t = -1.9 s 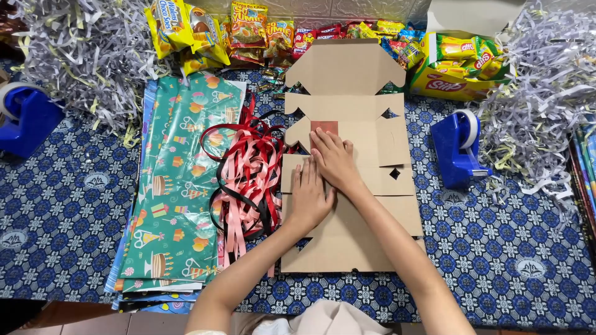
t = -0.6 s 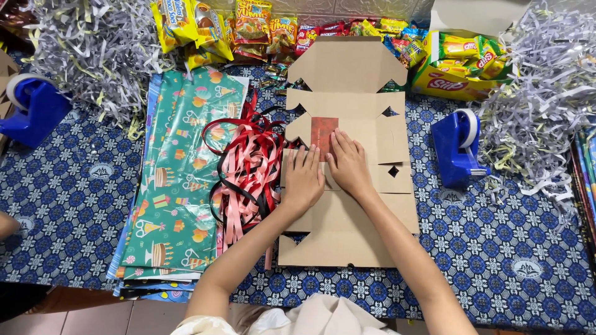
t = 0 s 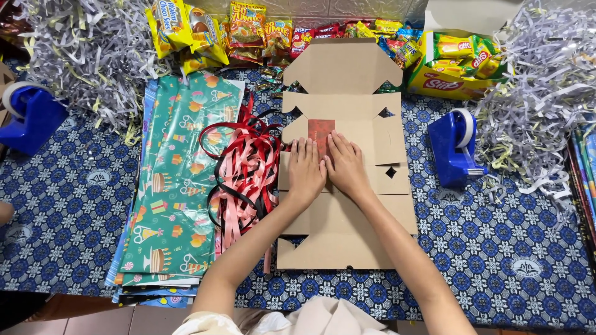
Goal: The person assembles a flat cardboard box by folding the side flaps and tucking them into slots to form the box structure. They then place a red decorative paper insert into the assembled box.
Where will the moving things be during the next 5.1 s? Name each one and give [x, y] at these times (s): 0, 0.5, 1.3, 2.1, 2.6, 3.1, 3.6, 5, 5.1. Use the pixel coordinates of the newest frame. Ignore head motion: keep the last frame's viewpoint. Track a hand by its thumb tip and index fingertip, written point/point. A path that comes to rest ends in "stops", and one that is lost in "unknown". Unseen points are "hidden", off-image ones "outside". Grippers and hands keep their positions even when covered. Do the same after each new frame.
left hand: [325, 162]/[315, 144] [324, 151]/[316, 133] [321, 145]/[316, 125] [323, 174]/[316, 158] [324, 165]/[318, 149] [324, 151]/[321, 132] [327, 138]/[323, 120] [328, 146]/[318, 122] [328, 145]/[318, 122]

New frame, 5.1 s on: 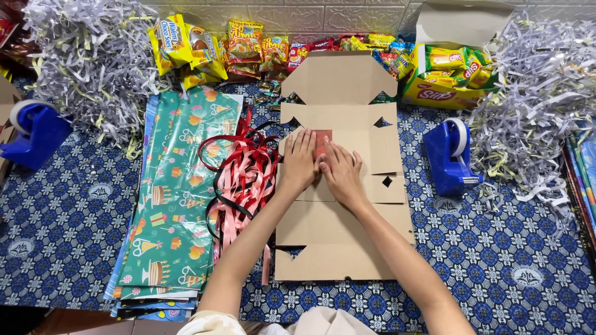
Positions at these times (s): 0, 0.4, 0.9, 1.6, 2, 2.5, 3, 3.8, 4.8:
left hand: [324, 157]/[314, 134] [319, 161]/[313, 141] [324, 187]/[314, 166] [321, 198]/[312, 167] [308, 169]/[298, 140] [322, 146]/[319, 128] [326, 131]/[321, 117] [326, 133]/[321, 116] [327, 136]/[321, 117]
right hand: [319, 163]/[324, 140] [318, 163]/[325, 140] [319, 164]/[328, 142] [322, 163]/[330, 141] [316, 180]/[326, 143] [307, 187]/[308, 168] [328, 176]/[313, 167] [352, 145]/[352, 125] [383, 118]/[388, 118]

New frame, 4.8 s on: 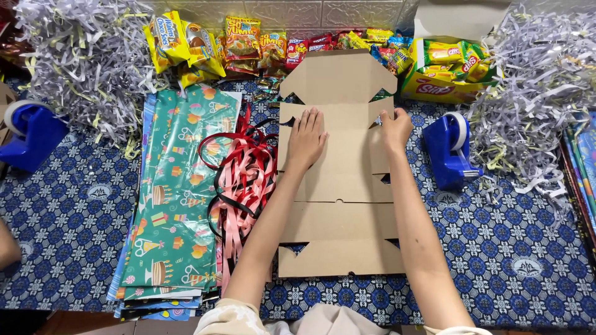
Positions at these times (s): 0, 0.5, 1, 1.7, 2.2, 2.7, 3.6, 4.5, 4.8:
flat brown cardboard box blank with red underside: [338, 133] [335, 145] stops
left hand: [326, 133]/[320, 113] [334, 139]/[322, 119] [354, 152]/[348, 131] [354, 155]/[353, 125] [357, 154]/[355, 132] [356, 153]/[353, 132] [351, 151]/[345, 128] stops
right hand: [382, 114]/[386, 114] [381, 122]/[383, 119] [393, 125]/[372, 131] [370, 129]/[368, 137] [379, 135]/[365, 123] [369, 135]/[363, 126] [353, 160]/[359, 143] [350, 143]/[354, 128] [350, 133]/[352, 119]

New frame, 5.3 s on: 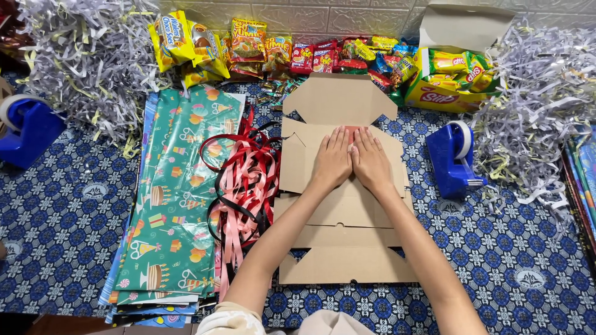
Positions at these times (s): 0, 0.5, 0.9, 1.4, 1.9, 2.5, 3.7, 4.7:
right hand: [353, 149]/[355, 133] [354, 173]/[356, 154] [356, 168]/[362, 150] [358, 154]/[360, 138] [355, 142]/[357, 127] [359, 146]/[356, 135] [364, 153]/[361, 133] [362, 156]/[361, 147]

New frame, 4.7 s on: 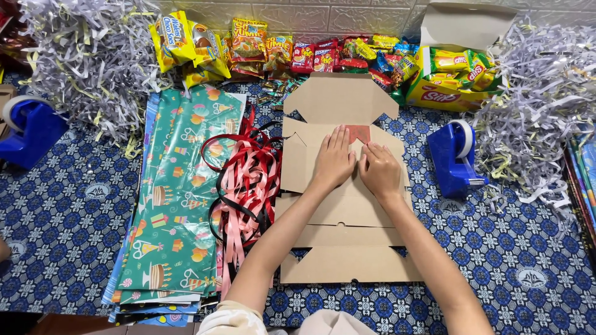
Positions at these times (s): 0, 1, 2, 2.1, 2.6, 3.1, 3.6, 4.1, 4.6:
left hand: [353, 154]/[347, 131] [354, 154]/[348, 132] [353, 155]/[349, 133] [352, 155]/[349, 134] [323, 147]/[311, 128] [297, 140]/[283, 119] [311, 149]/[306, 120] [312, 151]/[308, 118] [313, 152]/[315, 123]
right hand: [363, 156]/[363, 147] [359, 158]/[356, 138] [358, 146]/[359, 131] [357, 145]/[358, 131] [357, 145]/[359, 131] [357, 144]/[358, 131] [357, 145]/[358, 131] [355, 145]/[359, 130] [331, 156]/[326, 140]

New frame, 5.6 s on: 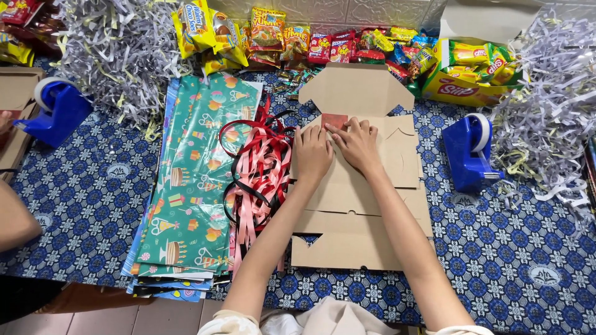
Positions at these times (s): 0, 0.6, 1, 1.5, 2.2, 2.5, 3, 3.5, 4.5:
left hand: [329, 142]/[324, 130] [327, 149]/[321, 134] [326, 149]/[322, 135] [326, 149]/[312, 128] [326, 150]/[311, 128] [326, 150]/[311, 128] [326, 149]/[315, 127] [326, 148]/[324, 129] [323, 147]/[321, 127]
right hand: [333, 136]/[330, 130] [328, 133]/[324, 125] [322, 129]/[323, 117] [324, 129]/[321, 121] [323, 126]/[325, 121] [323, 130]/[324, 120] [323, 128]/[326, 118] [322, 117]/[327, 117] [328, 133]/[324, 117]

